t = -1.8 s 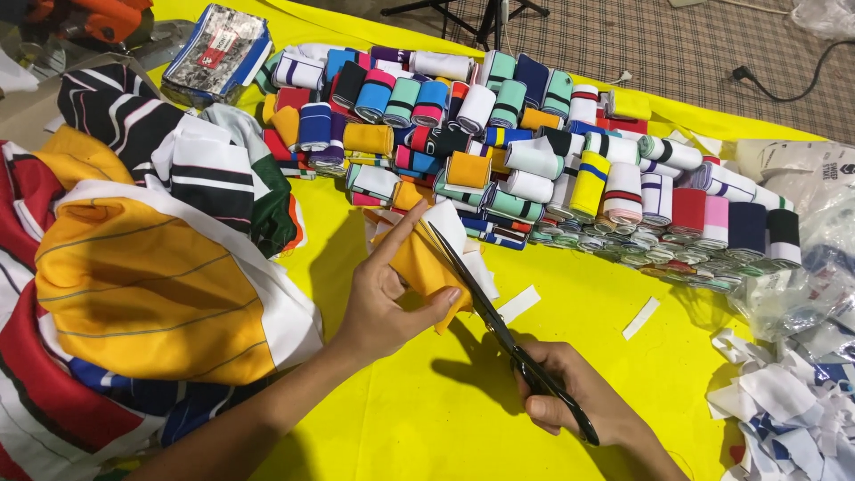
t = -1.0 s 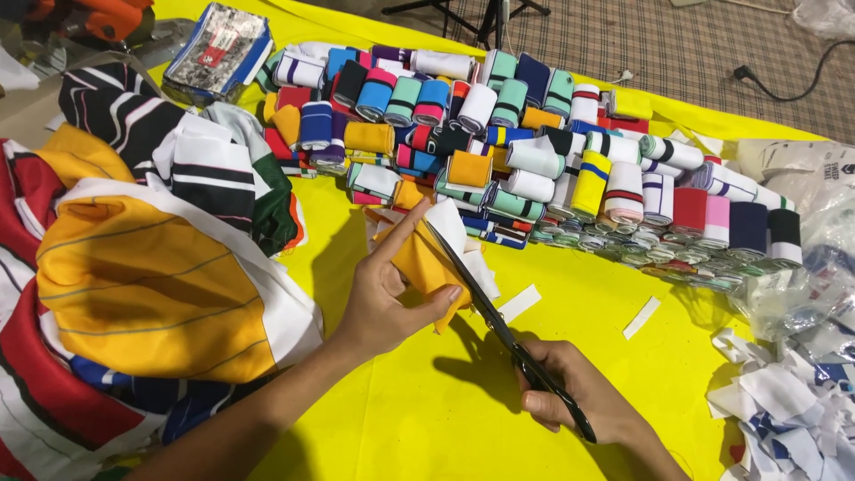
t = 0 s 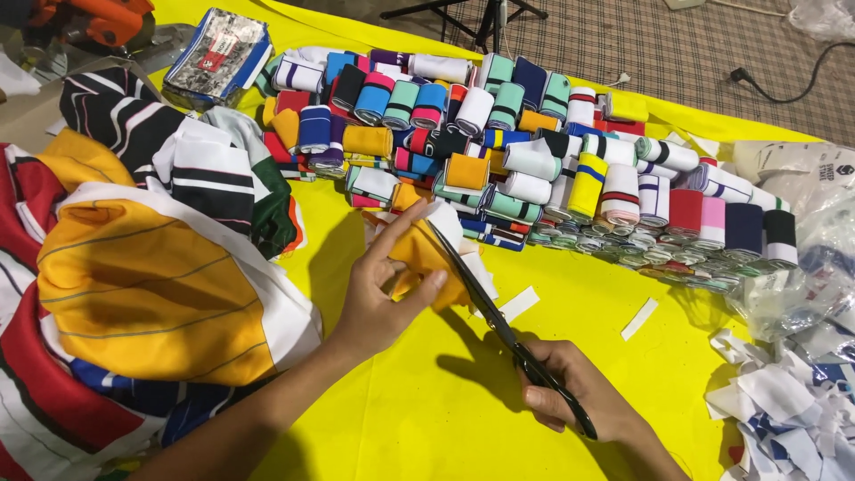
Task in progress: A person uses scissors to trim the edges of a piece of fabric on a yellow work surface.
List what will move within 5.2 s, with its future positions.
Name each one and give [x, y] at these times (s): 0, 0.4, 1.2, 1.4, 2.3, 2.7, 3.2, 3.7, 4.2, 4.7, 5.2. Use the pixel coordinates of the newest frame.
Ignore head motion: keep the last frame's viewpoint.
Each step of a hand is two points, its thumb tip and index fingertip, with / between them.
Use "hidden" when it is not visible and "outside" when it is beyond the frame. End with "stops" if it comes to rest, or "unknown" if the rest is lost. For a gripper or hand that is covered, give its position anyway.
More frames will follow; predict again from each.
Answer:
left hand: [441, 275]/[426, 202] [441, 274]/[426, 215] [452, 289]/[433, 213] [451, 289]/[433, 213] [452, 289]/[432, 212] [454, 294]/[431, 209] [454, 293]/[430, 206] [456, 293]/[431, 204] [435, 262]/[417, 202] [444, 271]/[430, 204] [448, 282]/[426, 203]
right hand: [524, 394]/[531, 395] [532, 399]/[531, 400] [530, 402]/[523, 399] [529, 399]/[527, 399] [516, 397]/[530, 400] [532, 404]/[525, 401] [521, 399]/[526, 399] [516, 396]/[526, 397] [521, 390]/[528, 392] [527, 403]/[516, 400] [513, 401]/[511, 398]

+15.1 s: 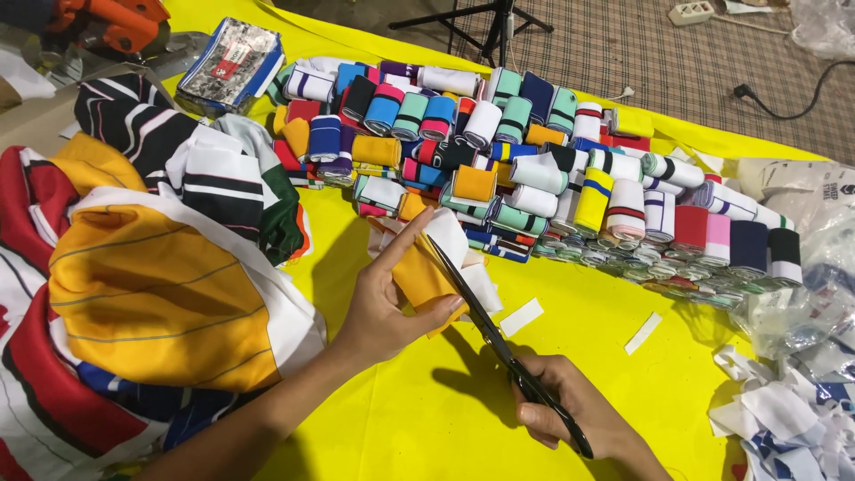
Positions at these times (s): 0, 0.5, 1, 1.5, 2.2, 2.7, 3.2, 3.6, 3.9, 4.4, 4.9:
left hand: [458, 301]/[433, 212] [452, 293]/[430, 209] [450, 287]/[437, 219] [449, 289]/[439, 217] [453, 288]/[442, 215] [450, 290]/[439, 218] [452, 291]/[441, 219] [452, 294]/[437, 219] [453, 293]/[438, 218] [440, 276]/[426, 213] [455, 290]/[441, 222]

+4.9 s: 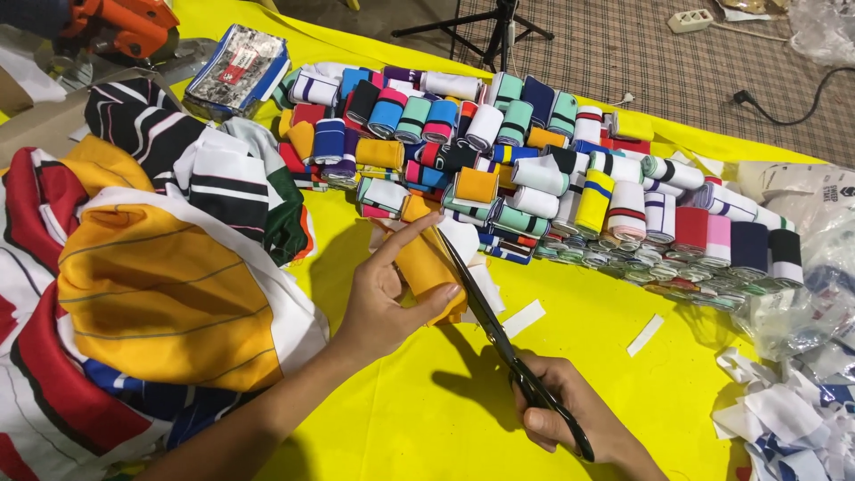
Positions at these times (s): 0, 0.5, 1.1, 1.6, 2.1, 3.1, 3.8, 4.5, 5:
right hand: [529, 415]/[523, 414] [529, 416]/[520, 414] [524, 412]/[522, 409] [528, 412]/[526, 415] [518, 407]/[528, 416] [532, 417]/[522, 413] [521, 407]/[525, 411] [513, 403]/[521, 410] [531, 421]/[519, 412]

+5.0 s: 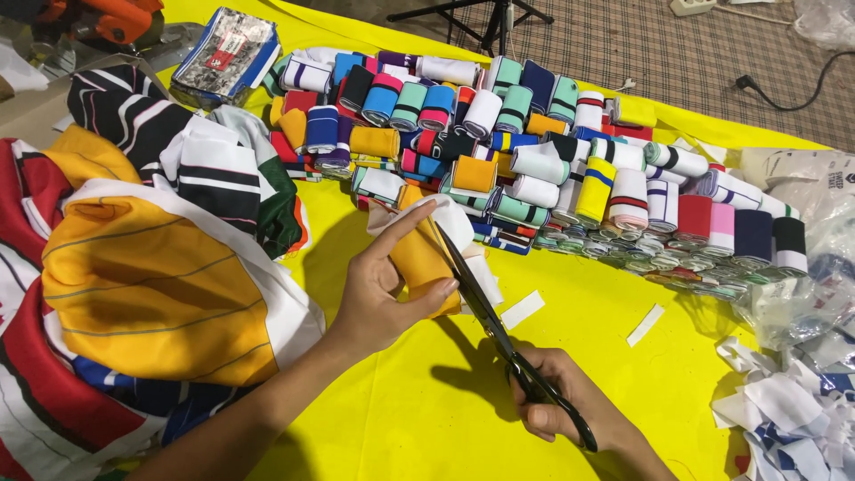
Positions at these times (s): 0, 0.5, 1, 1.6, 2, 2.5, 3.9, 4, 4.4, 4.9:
left hand: [452, 285]/[436, 206] [460, 295]/[426, 203] [461, 298]/[427, 202] [462, 295]/[433, 199] [463, 298]/[434, 198] stops
right hand: [531, 414]/[518, 405] [522, 410]/[514, 407] [521, 408]/[517, 409] [522, 408]/[519, 409] [529, 413]/[522, 410] [526, 409]/[521, 410] [530, 411]/[523, 406] [528, 411]/[524, 409] [516, 403]/[524, 409] [531, 413]/[524, 412]

